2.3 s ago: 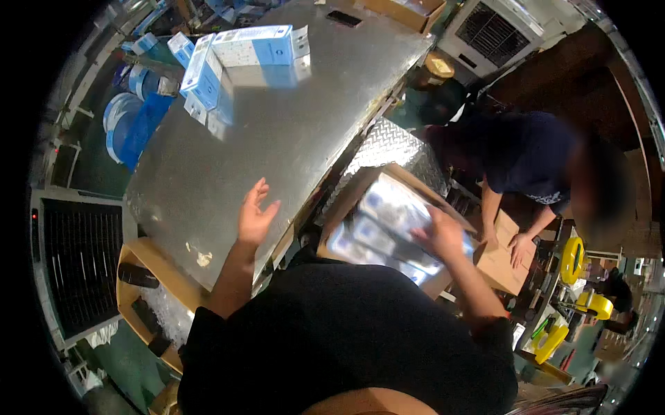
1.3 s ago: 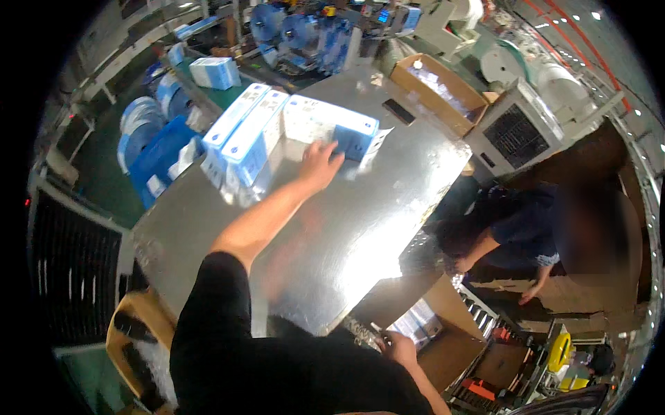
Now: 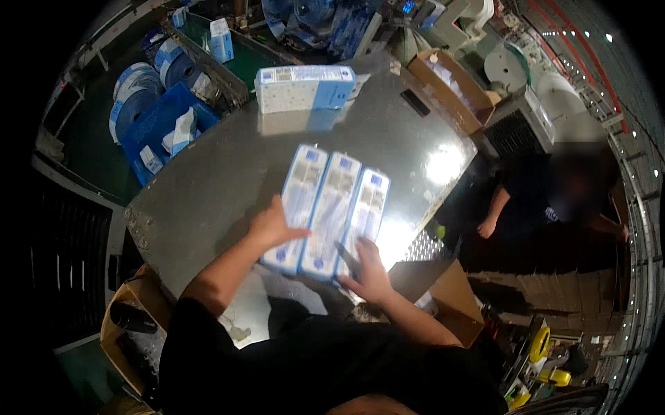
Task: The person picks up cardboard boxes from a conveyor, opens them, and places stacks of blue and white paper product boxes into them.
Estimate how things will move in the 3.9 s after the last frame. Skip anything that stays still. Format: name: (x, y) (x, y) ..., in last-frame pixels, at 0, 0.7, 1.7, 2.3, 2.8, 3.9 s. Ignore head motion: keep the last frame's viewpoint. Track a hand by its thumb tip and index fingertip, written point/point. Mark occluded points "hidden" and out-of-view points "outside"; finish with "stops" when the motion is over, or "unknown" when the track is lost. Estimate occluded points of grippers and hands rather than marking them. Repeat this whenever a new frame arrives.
brown cardboard box: (436, 299) (436, 299) (436, 299) (436, 299) (436, 299) (431, 324)
stack of blue and white product packs: (332, 216) (457, 269) (429, 311) (422, 321) stops
left hand: (304, 232)/(277, 200) (378, 303)/(379, 265) (177, 345)/(177, 347) (227, 373)/(219, 369) (170, 355)/(171, 354) (386, 336)/(381, 307)
right hand: (342, 275)/(352, 240) (443, 309)/(446, 276) (418, 326)/(426, 307) (408, 339)/(406, 333) (400, 342)/(404, 329) (441, 315)/(445, 316)

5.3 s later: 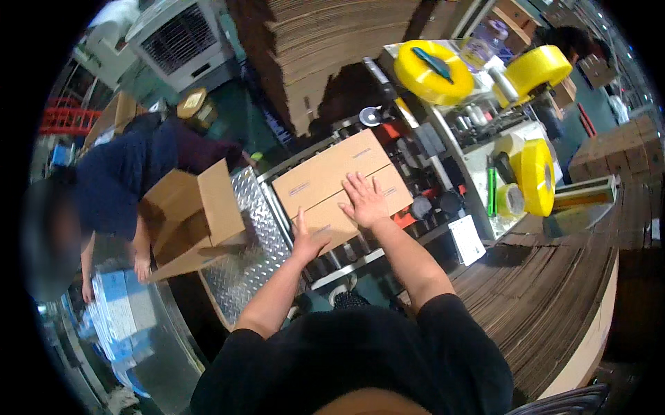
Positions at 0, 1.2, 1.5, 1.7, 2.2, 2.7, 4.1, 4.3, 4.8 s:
brown cardboard box: (341, 192) (402, 213) hidden hidden hidden hidden hidden hidden hidden
brown cardboard box: (587, 337) (587, 337) (582, 338) (586, 349) (488, 333) (225, 309) (220, 286) (229, 287) (214, 302)
left hand: (327, 241)/(296, 211) (272, 292)/(268, 277) (240, 301)/(236, 288) (235, 308)/(229, 298) (212, 316)/(206, 284) (165, 321)/(155, 323) (178, 319)/(173, 312) (172, 326)/(177, 315) (170, 322)/(182, 308)
right hand: (341, 208)/(345, 182) (535, 378)/(547, 379) (543, 377)/(555, 366) (568, 395)/(573, 394) unknown

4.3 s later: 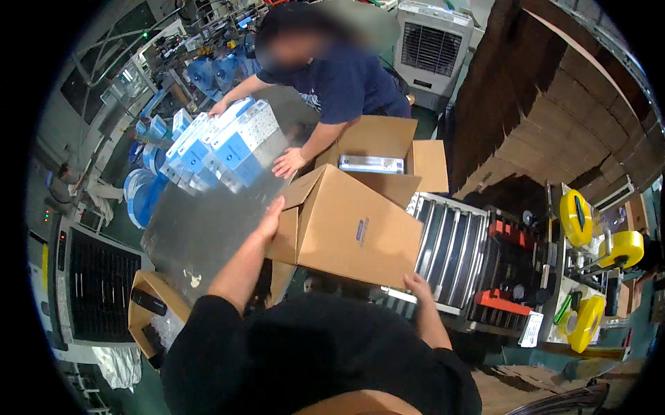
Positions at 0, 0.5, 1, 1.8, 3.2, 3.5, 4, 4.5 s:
brown cardboard box: (348, 226) (344, 220) (325, 217) (318, 224) (332, 206) stops
stack of blue and white product packs: hidden (192, 136) (192, 136) (193, 136) (195, 203) (186, 209) (219, 132) (327, 211)
left hand: (281, 196)/(285, 196) (287, 191)/(298, 196) (284, 206)/(280, 207) (183, 164)/(174, 169) (199, 223)/(208, 225) (192, 236)/(200, 232) (251, 227)/(259, 200) (260, 239)/(255, 227)
right hand: (407, 273)/(408, 270) (377, 230)/(388, 211) (353, 248)/(359, 226) (325, 247)/(330, 239) (236, 211)/(249, 209) (232, 221)/(240, 200) (317, 186)/(317, 149) (347, 235)/(358, 207)

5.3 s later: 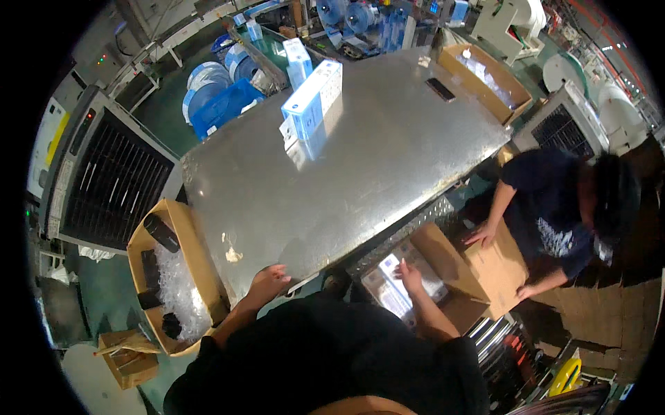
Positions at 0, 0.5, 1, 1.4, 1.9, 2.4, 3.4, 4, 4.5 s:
stack of blue and white product packs: (310, 95) (314, 96) (360, 120) (380, 164) (376, 159) (327, 226) (420, 293) (423, 287) (423, 287)
left hand: (290, 281)/(285, 267) (297, 126)/(290, 106) (343, 140)/(333, 110) (356, 138)/(355, 121) (357, 128)/(354, 119) (295, 206)/(297, 203) (324, 284)/(320, 266) (228, 300)/(225, 303) (214, 318)/(211, 317)
right hand: (399, 263)/(397, 269) (369, 292)/(380, 291) (389, 223)/(401, 209) (365, 186)/(379, 169) (368, 180)/(383, 164) (356, 231)/(359, 233) (436, 318)/(446, 284) (396, 307)/(400, 297) (395, 310)/(397, 298)

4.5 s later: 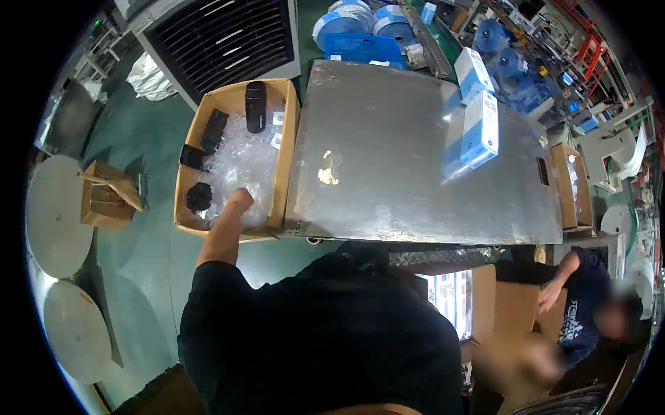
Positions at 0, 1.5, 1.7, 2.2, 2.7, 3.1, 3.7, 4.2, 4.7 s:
brown cardboard box: (457, 304) (451, 319) (448, 313) (439, 320) (448, 396) outside outside hidden hidden
left hand: (245, 206)/(242, 203) (409, 296)/(446, 293) (422, 291)/(445, 295) (416, 289)/(435, 273) (417, 373)/(448, 360) (420, 399)/(447, 390) (401, 326)/(407, 319) (438, 354)/(443, 351) (482, 269)/(482, 271)
right hand: (417, 312)/(422, 304) (458, 347)/(458, 350) (442, 332)/(454, 324) (417, 338)/(436, 338) (439, 392)/(449, 395) (434, 410)/outside outside outside outside

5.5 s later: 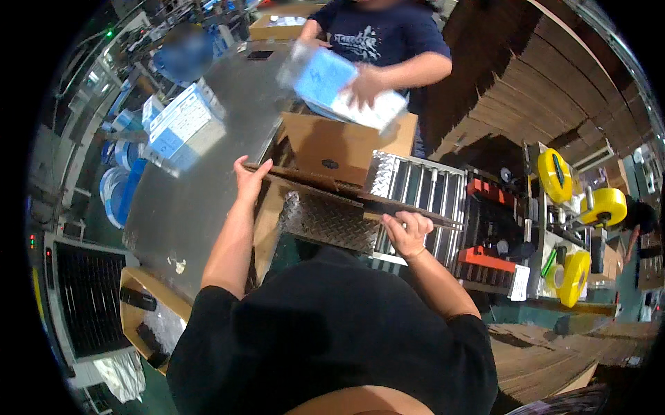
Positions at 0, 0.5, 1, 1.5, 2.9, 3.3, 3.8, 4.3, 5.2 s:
brown cardboard box: (348, 199) (352, 199) (357, 204) (328, 192) (312, 181) (318, 180) (316, 182) (315, 181) (317, 199)
left hand: (269, 162)/(245, 157) (299, 260)/(313, 232) (333, 218)/(334, 193) (263, 172)/(266, 177) (274, 179)/(274, 179) (275, 179)/(274, 177) (270, 181)/(270, 179) (273, 180)/(272, 178) (175, 118)/(164, 127)
right hand: (387, 222)/(386, 218) (348, 245)/(363, 240) (393, 229)/(401, 202) (391, 233)/(391, 232) (326, 234)/(333, 230) (327, 227)/(330, 223) (326, 224)/(329, 224) (322, 224)/(324, 220) (295, 179)/(298, 186)

